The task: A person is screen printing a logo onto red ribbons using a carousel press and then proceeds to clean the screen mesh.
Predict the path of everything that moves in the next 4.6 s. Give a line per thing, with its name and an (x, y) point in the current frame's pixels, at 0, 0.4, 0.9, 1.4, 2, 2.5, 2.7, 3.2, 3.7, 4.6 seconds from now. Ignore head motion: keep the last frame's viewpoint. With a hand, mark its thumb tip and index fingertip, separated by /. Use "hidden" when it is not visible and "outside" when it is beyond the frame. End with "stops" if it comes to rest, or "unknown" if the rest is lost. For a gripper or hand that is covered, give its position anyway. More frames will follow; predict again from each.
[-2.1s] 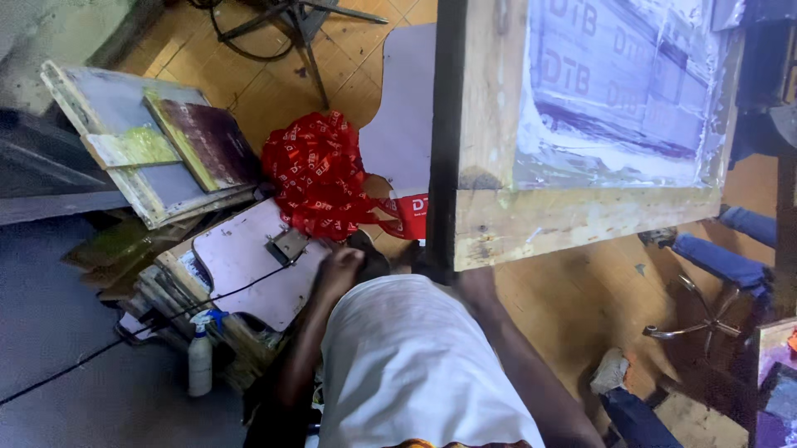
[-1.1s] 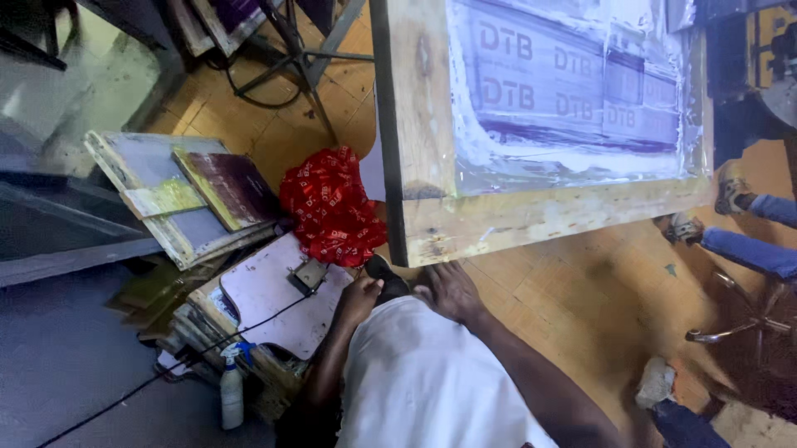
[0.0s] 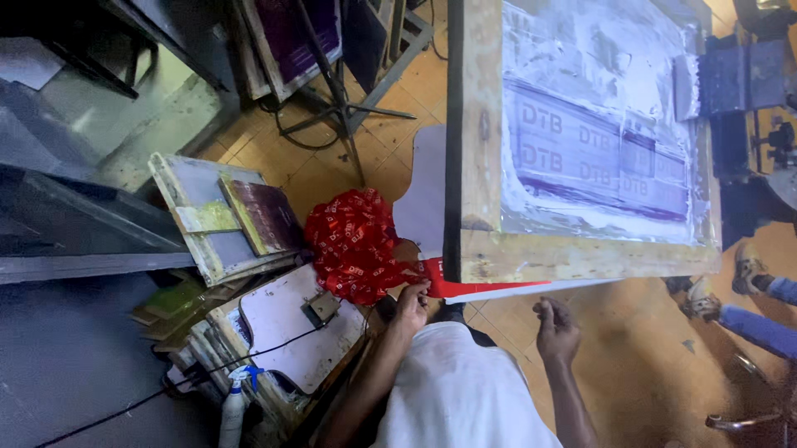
wooden screen printing frame: (595, 112) (595, 112) (595, 112) (595, 112) (595, 112) (595, 112) (595, 112) (595, 112) (598, 178) (498, 256)
red ribbon strip: (448, 274) (451, 266) (470, 262) (481, 255) (476, 256) (480, 253) (472, 252) (283, 274) (321, 314) (320, 316)
dark squeegee: (729, 81) (729, 81) (729, 81) (729, 81) (729, 81) (729, 81) (729, 81) (729, 81) (729, 81) (608, 202)
left hand: (429, 281)/(423, 286) (430, 287)/(420, 281) (435, 276)/(435, 276) (434, 287)/(438, 290) (434, 279)/(426, 275) (431, 270)/(438, 275) (443, 267)/(443, 280) (270, 283)/(265, 285) (363, 299)/(367, 281) (402, 320)/(406, 327)
right hand: (546, 301)/(541, 298) (557, 296)/(549, 297) (550, 287)/(543, 285) (552, 287)/(546, 283) (547, 286)/(542, 282) (544, 286)/(537, 283) (545, 287)/(540, 284) (561, 316)/(563, 326) (507, 332)/(510, 336) (619, 191)/(636, 186)

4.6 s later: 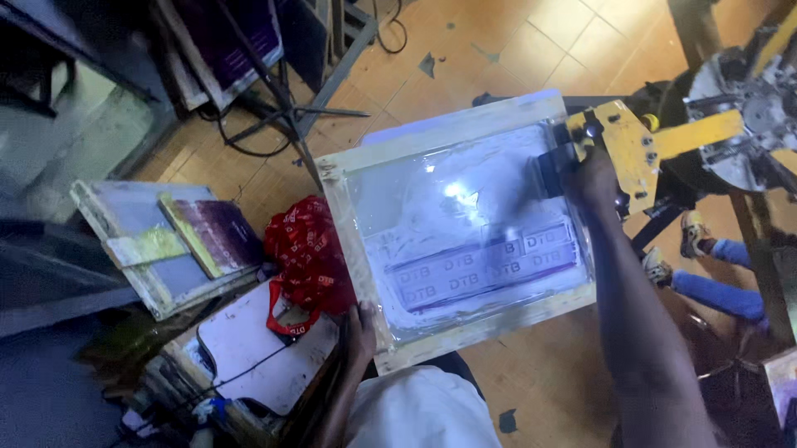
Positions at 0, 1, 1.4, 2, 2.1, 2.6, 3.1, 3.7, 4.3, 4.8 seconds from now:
wooden screen printing frame: (458, 230) (453, 214) (442, 207) (436, 208) (442, 206) (441, 208) (446, 208) (452, 209) (462, 225) (464, 230)
dark squeegee: (560, 168) (469, 271) (431, 272) (389, 279) (421, 266) (457, 262) (391, 273) (365, 278) (541, 170) (555, 160)
left hand: (364, 305)/(369, 313) (346, 222)/(351, 236) (345, 220)/(356, 235) (338, 213)/(353, 235) (341, 214)/(353, 235) (340, 214)/(354, 232) (341, 211)/(354, 232) (344, 212)/(354, 230) (343, 217)/(332, 221) (342, 292)/(350, 293)
right hand: (570, 155)/(585, 150) (472, 284)/(486, 281) (439, 285)/(453, 280) (406, 310)/(413, 285) (436, 288)/(448, 289) (478, 284)/(491, 282) (421, 303)/(427, 302) (401, 314)/(409, 294) (568, 172)/(578, 168) (547, 206)/(555, 178)

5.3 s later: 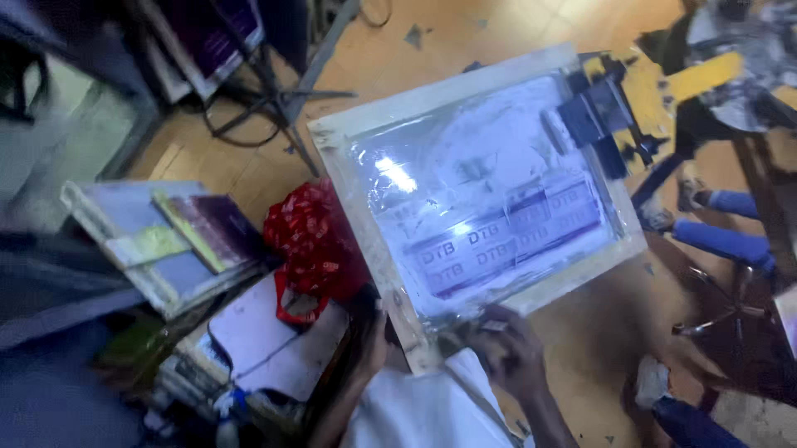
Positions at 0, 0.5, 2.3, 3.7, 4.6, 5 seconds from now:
wooden screen printing frame: (479, 199) (567, 198) outside stops
red ribbon strip: hidden (438, 285) (453, 263) hidden hidden hidden
left hand: (383, 306)/(379, 300) (338, 289)/(373, 303) (418, 285)/(422, 286) (390, 270)/(393, 266) (402, 294)/(401, 286) (450, 281)/(457, 279)
right hand: (487, 339)/(486, 334) (521, 424)/(524, 409) (541, 331)/(548, 335) unknown

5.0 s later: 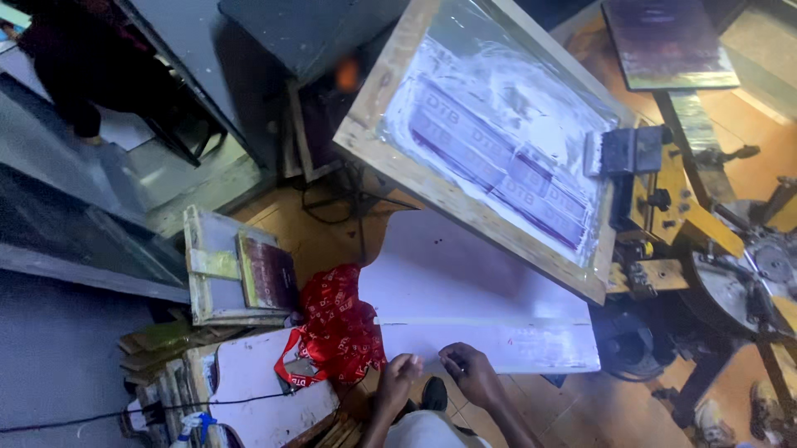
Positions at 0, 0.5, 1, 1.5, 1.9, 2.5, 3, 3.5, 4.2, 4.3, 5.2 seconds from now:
wooden screen printing frame: (498, 137) (498, 137) (492, 130) (479, 188) (459, 273) (458, 302) (469, 311) (449, 305) (431, 304) (436, 303) (440, 313)
dark squeegee: (625, 152) (625, 152) (625, 152) (625, 152) (625, 152) (553, 259) (540, 272) (390, 288) (344, 332) (340, 344) (424, 287)
left hand: (414, 356)/(425, 362) (390, 359)/(402, 364) (377, 369)/(383, 376) (368, 372)/(375, 379) (319, 371)/(344, 356) (343, 382)/(342, 379) (363, 378)/(356, 370) (366, 350)/(365, 339) (359, 340)/(373, 353) (362, 341)/(376, 354) (371, 363)/(367, 346)
right hand: (442, 356)/(442, 357) (449, 349)/(445, 347) (498, 243)/(502, 231) (517, 314)/(517, 310) (516, 406)/(521, 398) (571, 271)/(576, 259) (534, 250)/(552, 254) (422, 281)/(411, 270) (385, 327)/(381, 316) (384, 340)/(378, 329) (448, 280)/(438, 276)

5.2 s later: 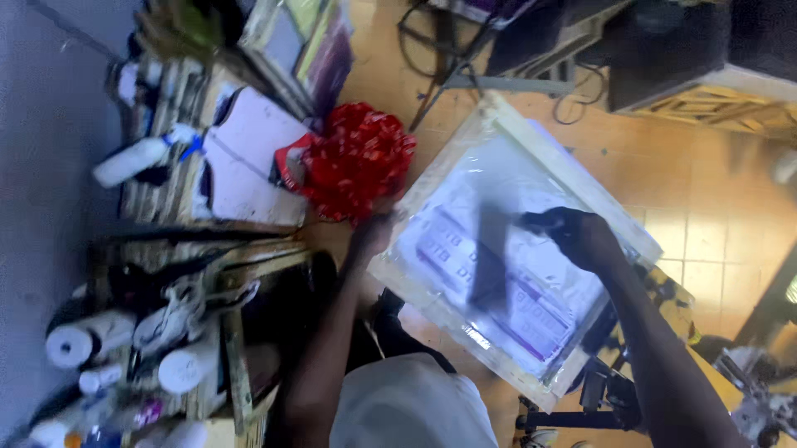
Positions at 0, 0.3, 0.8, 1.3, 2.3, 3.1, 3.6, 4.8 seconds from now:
wooden screen printing frame: (511, 251) (516, 253) (538, 246) (537, 237) (534, 244) (536, 262) (529, 256) (529, 256)
dark squeegee: (538, 223) (567, 247) (620, 239) (578, 296) (600, 254) (667, 305) hidden hidden
clear bottle with orange cap: (100, 426) (100, 426) (100, 426) (100, 426) (100, 426) (100, 426) (100, 426) (200, 355)
left hand: (389, 230)/(398, 214) (381, 232)/(390, 223) (392, 215)/(384, 234) (393, 212)/(388, 237) (387, 215)/(381, 232) (359, 239)/(349, 239) (233, 352)/(233, 358) (154, 372)/(120, 383)
right hand: (542, 231)/(532, 218) (551, 273)/(555, 255) (606, 267)/(602, 243) (565, 303)/(581, 314) (572, 274)/(576, 259) (594, 282)/(621, 271) (264, 355)/(261, 353) (200, 375)/(216, 375)

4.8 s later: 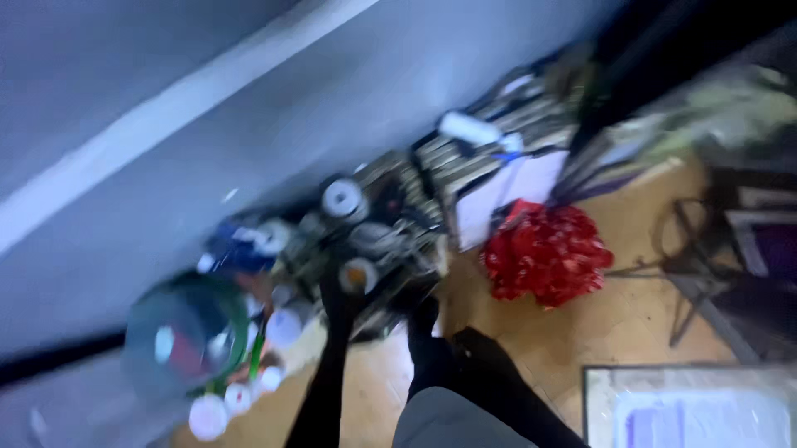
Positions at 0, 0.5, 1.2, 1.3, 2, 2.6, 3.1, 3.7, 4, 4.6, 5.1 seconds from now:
clear bottle with orange cap: (357, 276) outside outside outside outside outside outside outside outside outside (725, 308)
left hand: (358, 275)/(332, 261) (665, 437)/(659, 380) (727, 417)/(763, 403) (727, 405)/(767, 398) (773, 388)/(792, 387) (754, 415)/(775, 413) (721, 408)/(743, 400) (765, 384)/(779, 381) (730, 358)/(756, 346) (767, 438)/(795, 412) (655, 322)/(654, 280)
right hand: (437, 328)/(437, 334) (639, 436)/(653, 400) outside outside outside outside outside outside outside outside outside

